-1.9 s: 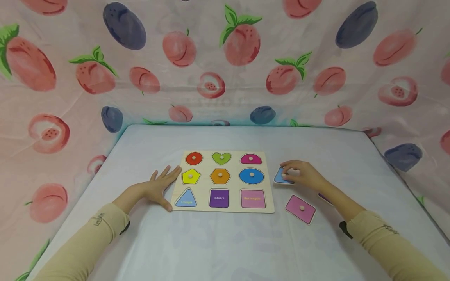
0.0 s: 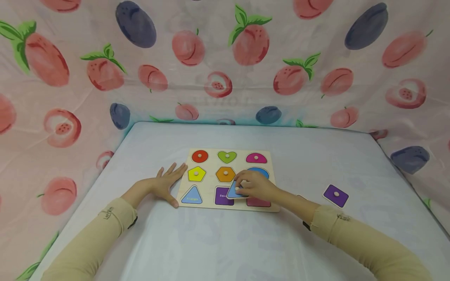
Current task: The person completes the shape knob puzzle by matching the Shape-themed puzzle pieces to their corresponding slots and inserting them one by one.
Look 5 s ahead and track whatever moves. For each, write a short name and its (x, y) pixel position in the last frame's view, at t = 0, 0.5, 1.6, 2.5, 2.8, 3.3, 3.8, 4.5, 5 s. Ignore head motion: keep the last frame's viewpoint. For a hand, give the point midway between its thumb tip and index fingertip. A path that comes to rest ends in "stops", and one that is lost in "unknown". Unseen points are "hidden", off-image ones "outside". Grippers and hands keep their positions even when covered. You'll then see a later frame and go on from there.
light blue triangle puzzle piece: (237, 190) (219, 194) (192, 195) stops
right hand: (237, 190) (219, 194) (193, 194) (191, 194) (192, 194) (198, 192) (205, 194) (226, 185) (245, 185)

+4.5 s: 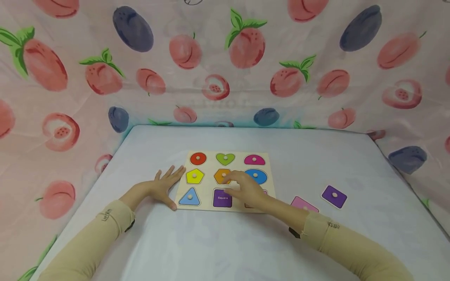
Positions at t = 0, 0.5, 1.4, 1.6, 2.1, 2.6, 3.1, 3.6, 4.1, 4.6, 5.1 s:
purple square puzzle piece: (335, 197) (335, 197) (335, 197) (335, 197) (335, 197) (335, 197) (334, 196) (334, 196) (328, 189) (317, 185) (306, 180)
right hand: (224, 187) (242, 186) (297, 174) (309, 173) (332, 177) (339, 188) (332, 196) (334, 194) (328, 189) (317, 184) (305, 178)

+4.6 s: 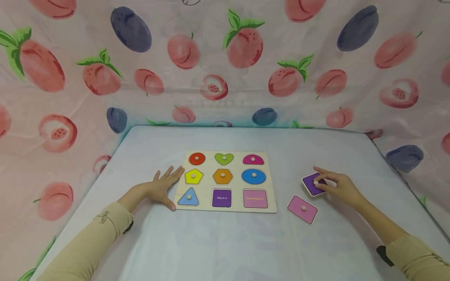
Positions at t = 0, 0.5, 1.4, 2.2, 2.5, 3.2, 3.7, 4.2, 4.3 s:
purple square puzzle piece: (315, 184) (304, 179) (282, 174) (257, 177) (247, 181) (229, 189) (222, 194) stops
right hand: (315, 183) (304, 178) (282, 172) (257, 176) (246, 179) (230, 188) (221, 193) stops

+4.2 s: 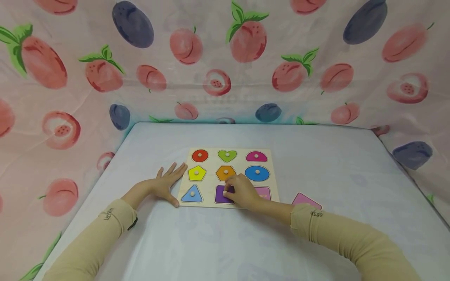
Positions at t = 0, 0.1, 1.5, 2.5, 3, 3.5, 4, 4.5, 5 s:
right hand: (225, 193) (225, 193) (232, 188) (250, 189) (259, 192) (277, 193) (297, 198) (305, 201) (306, 206)

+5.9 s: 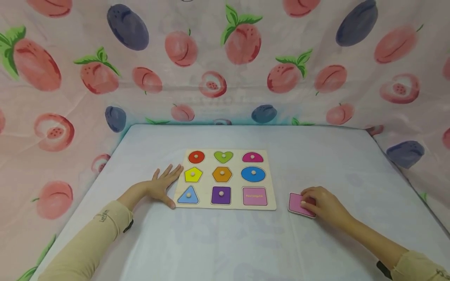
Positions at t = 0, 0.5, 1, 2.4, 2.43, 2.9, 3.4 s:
pink rectangle puzzle piece: (302, 205) (291, 197) (278, 195) (254, 197) stops
right hand: (301, 202) (290, 195) (277, 193) (254, 197) stops

